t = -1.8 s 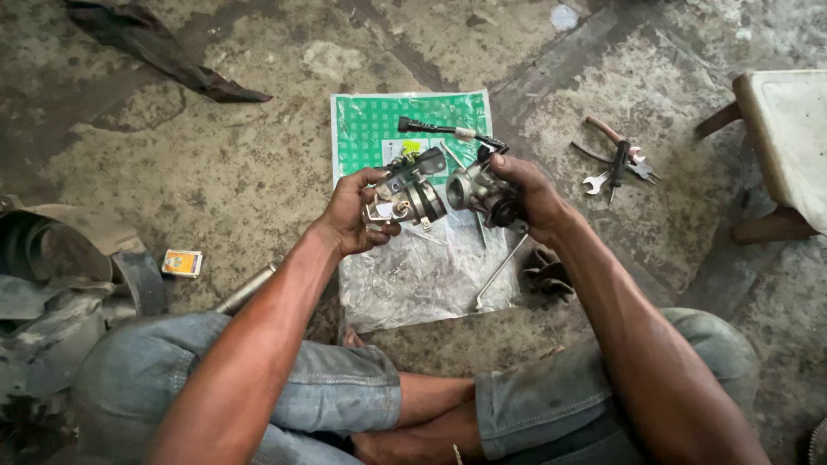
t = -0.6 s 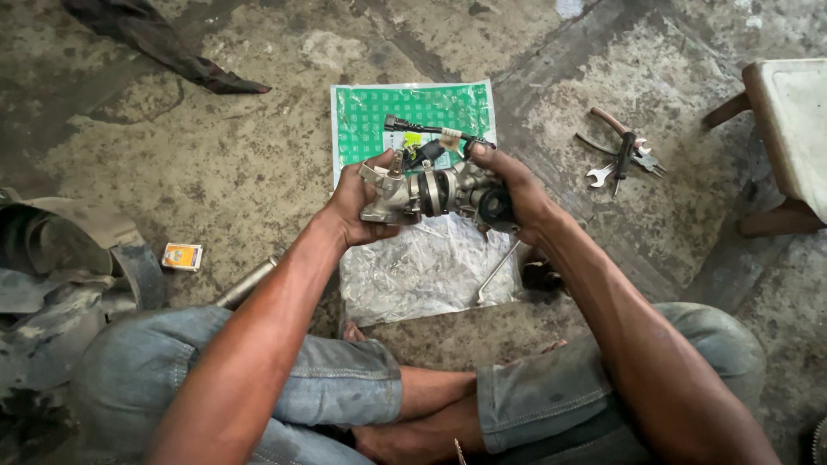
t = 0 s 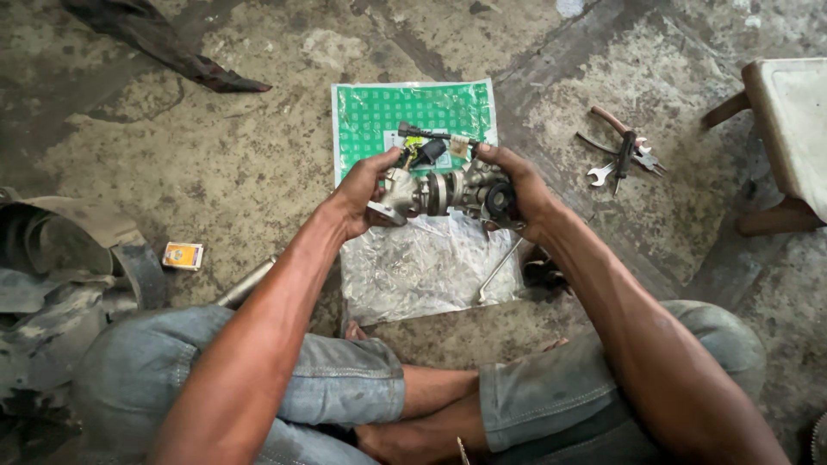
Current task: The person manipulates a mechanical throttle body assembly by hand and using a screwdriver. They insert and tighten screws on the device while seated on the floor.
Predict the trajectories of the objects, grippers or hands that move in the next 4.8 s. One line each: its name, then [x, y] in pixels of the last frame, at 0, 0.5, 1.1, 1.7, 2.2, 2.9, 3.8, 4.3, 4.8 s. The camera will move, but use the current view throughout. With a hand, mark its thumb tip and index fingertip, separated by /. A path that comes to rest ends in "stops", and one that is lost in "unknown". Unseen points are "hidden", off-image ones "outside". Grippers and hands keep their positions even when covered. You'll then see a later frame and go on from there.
silver intake manifold with clamped rubber sleeve: [411, 194] [402, 180] [402, 185] [397, 190] [400, 191] [402, 196] [408, 198] [416, 205] [419, 213]
metal throttle body with black hose: [486, 192] [483, 175] [483, 178] [479, 182] [477, 183] [474, 190] [477, 197] [473, 201] [472, 208]
left hand: [401, 145]/[415, 165] [385, 147]/[408, 167] [390, 155]/[416, 183] [391, 159]/[409, 185] [392, 161]/[413, 190] [392, 161]/[399, 182] [356, 137]/[374, 154] [418, 242]/[415, 219] [426, 247]/[409, 223]
right hand: [485, 148]/[471, 172] [495, 144]/[483, 150] [484, 143]/[467, 150] [490, 148]/[463, 155] [476, 151]/[468, 164] [468, 157]/[466, 172] [471, 157]/[461, 176] [463, 160]/[451, 182] [463, 172]/[445, 171]

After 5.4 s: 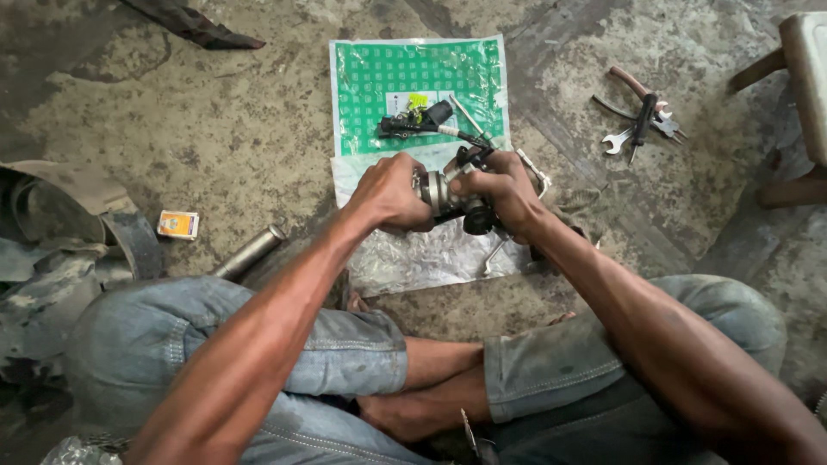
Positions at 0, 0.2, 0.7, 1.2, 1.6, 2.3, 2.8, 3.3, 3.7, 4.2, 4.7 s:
silver intake manifold with clamped rubber sleeve: [425, 192] [429, 194] [433, 205] [432, 203] [421, 194] [418, 181] [422, 191] [415, 189] [420, 207] [419, 213] [422, 221]
metal throttle body with black hose: [472, 192] [473, 195] [474, 208] [469, 214] [491, 187] [491, 184] [493, 205] [488, 198] [490, 210] [492, 216] [492, 226]
left hand: [419, 213]/[415, 192] [417, 213]/[416, 195] [427, 219]/[407, 211] [423, 232]/[415, 223] [440, 151]/[428, 161] [395, 119]/[415, 149] [413, 158]/[423, 118] [406, 113]/[427, 129] [436, 163]/[437, 175] [438, 176]/[453, 177] [444, 182]/[458, 186]
right hand: [462, 183]/[454, 178] [467, 191]/[458, 183] [462, 200]/[462, 199] [459, 184]/[454, 199] [482, 132]/[458, 149] [496, 122]/[470, 139] [506, 121]/[474, 149] [496, 163]/[496, 182] [497, 172]/[462, 141] [504, 167]/[470, 179] [499, 182]/[484, 191]

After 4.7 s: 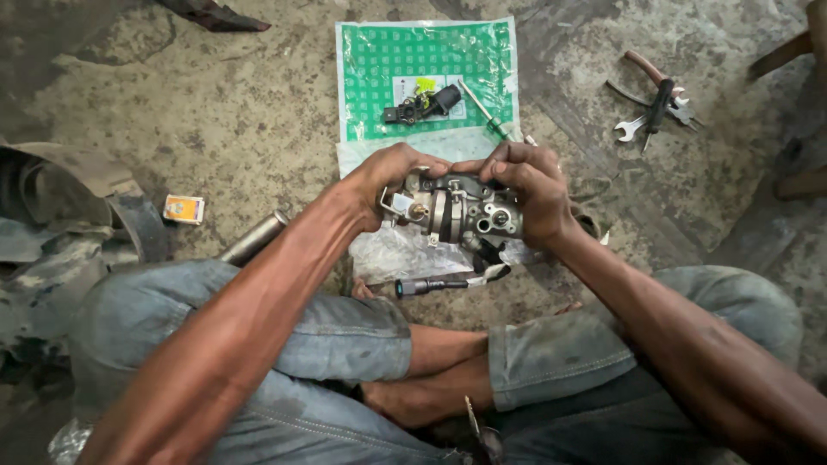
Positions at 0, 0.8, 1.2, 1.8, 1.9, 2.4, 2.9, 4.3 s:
silver intake manifold with clamped rubber sleeve: [423, 209] [421, 214] [429, 214] [425, 178] [427, 178] [415, 170] [417, 169] [440, 161]
metal throttle body with black hose: [495, 216] [494, 222] [504, 220] [495, 174] [497, 177] [488, 167] [488, 164] [495, 162]
left hand: [446, 168]/[461, 173] [444, 171]/[451, 175] [451, 177]/[457, 175] [423, 133]/[430, 180] [426, 123]/[436, 190] [403, 104]/[429, 134] [404, 135]/[419, 136] [426, 149]/[420, 149]
right hand: [503, 169]/[488, 179] [505, 173]/[489, 182] [518, 162]/[489, 153] [496, 112]/[473, 146] [499, 118]/[468, 131] [501, 133]/[453, 130] [536, 87]/[468, 129] [488, 115]/[474, 126]

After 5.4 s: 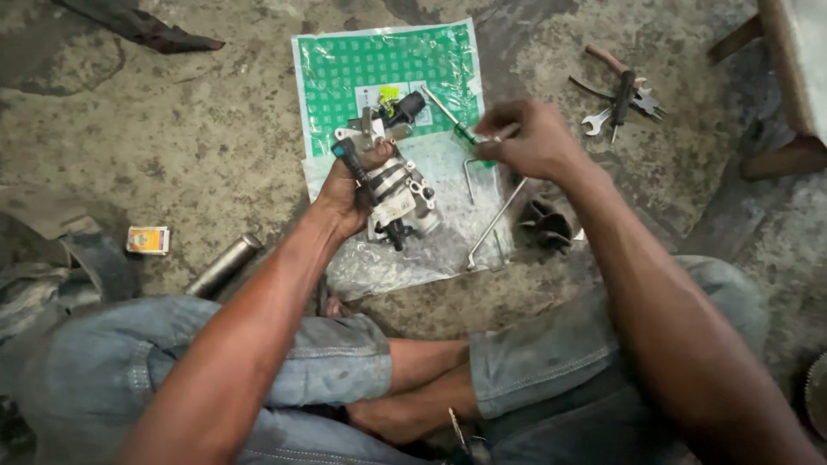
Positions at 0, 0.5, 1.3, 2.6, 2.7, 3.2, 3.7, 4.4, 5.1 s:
silver intake manifold with clamped rubber sleeve: [382, 165] [388, 180] [395, 192] [401, 180] stops
metal throttle body with black hose: [410, 212] [407, 222] [403, 236] [415, 223] stops
left hand: [387, 147]/[402, 137] [395, 159]/[419, 155] [408, 190]/[426, 170] [411, 184]/[418, 182] [412, 182]/[419, 180] [385, 185]/[406, 178] [374, 190]/[382, 183] [382, 184]/[392, 180] [385, 185]/[407, 171]
right hand: [480, 159]/[477, 140] [501, 234]/[506, 227] [445, 165]/[462, 170] [421, 179]/[447, 192] [419, 180]/[448, 193] [419, 175]/[415, 174] [432, 177]/[421, 172] [422, 177]/[414, 178] [419, 182]/[404, 182]

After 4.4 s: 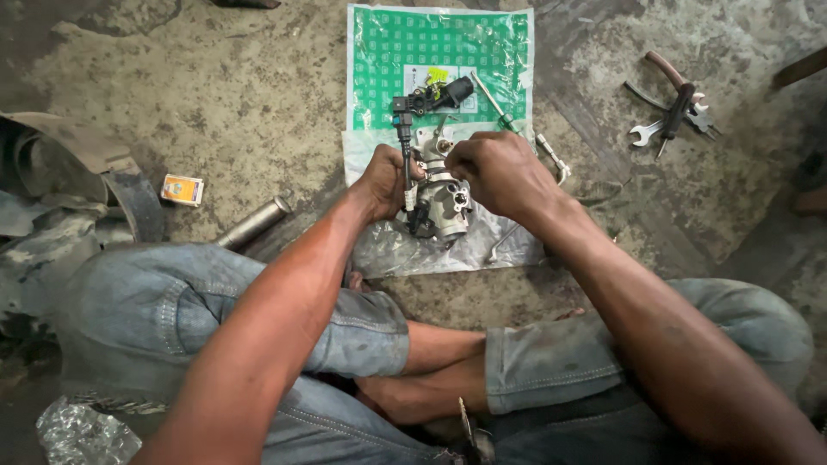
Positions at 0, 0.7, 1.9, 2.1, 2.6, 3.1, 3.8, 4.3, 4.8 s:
left hand: [416, 170]/[425, 167] [420, 170]/[442, 159] [430, 173]/[453, 156] [427, 176]/[449, 154] [432, 173]/[448, 157] stops
right hand: [461, 165]/[452, 166] [458, 169]/[443, 168] [465, 149]/[457, 153] [471, 151]/[456, 156] [474, 144]/[464, 152] [466, 148]/[461, 150] [474, 140]/[469, 156] [475, 136]/[462, 149] [479, 136]/[467, 144]

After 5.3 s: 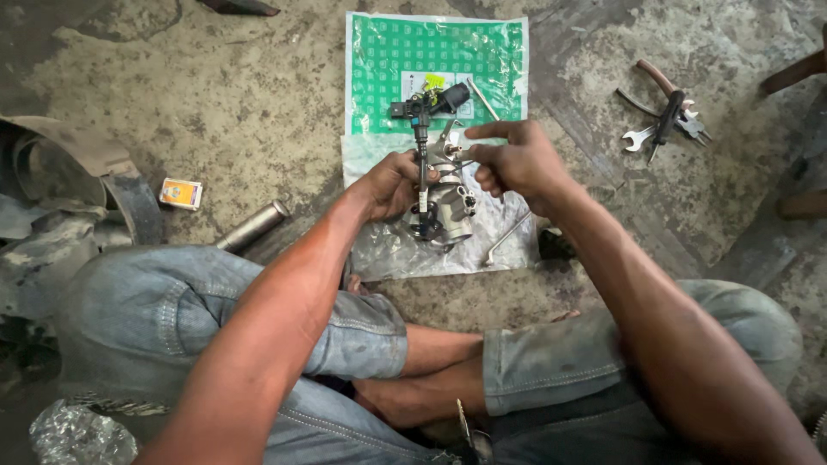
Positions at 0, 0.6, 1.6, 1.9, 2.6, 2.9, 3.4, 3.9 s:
right hand: [471, 146]/[469, 156] [476, 134]/[470, 145] [493, 140]/[476, 153] [488, 144]/[478, 154] [470, 145]/[484, 162] [482, 153]/[472, 156] [471, 136]/[469, 152] [472, 143]/[480, 177]

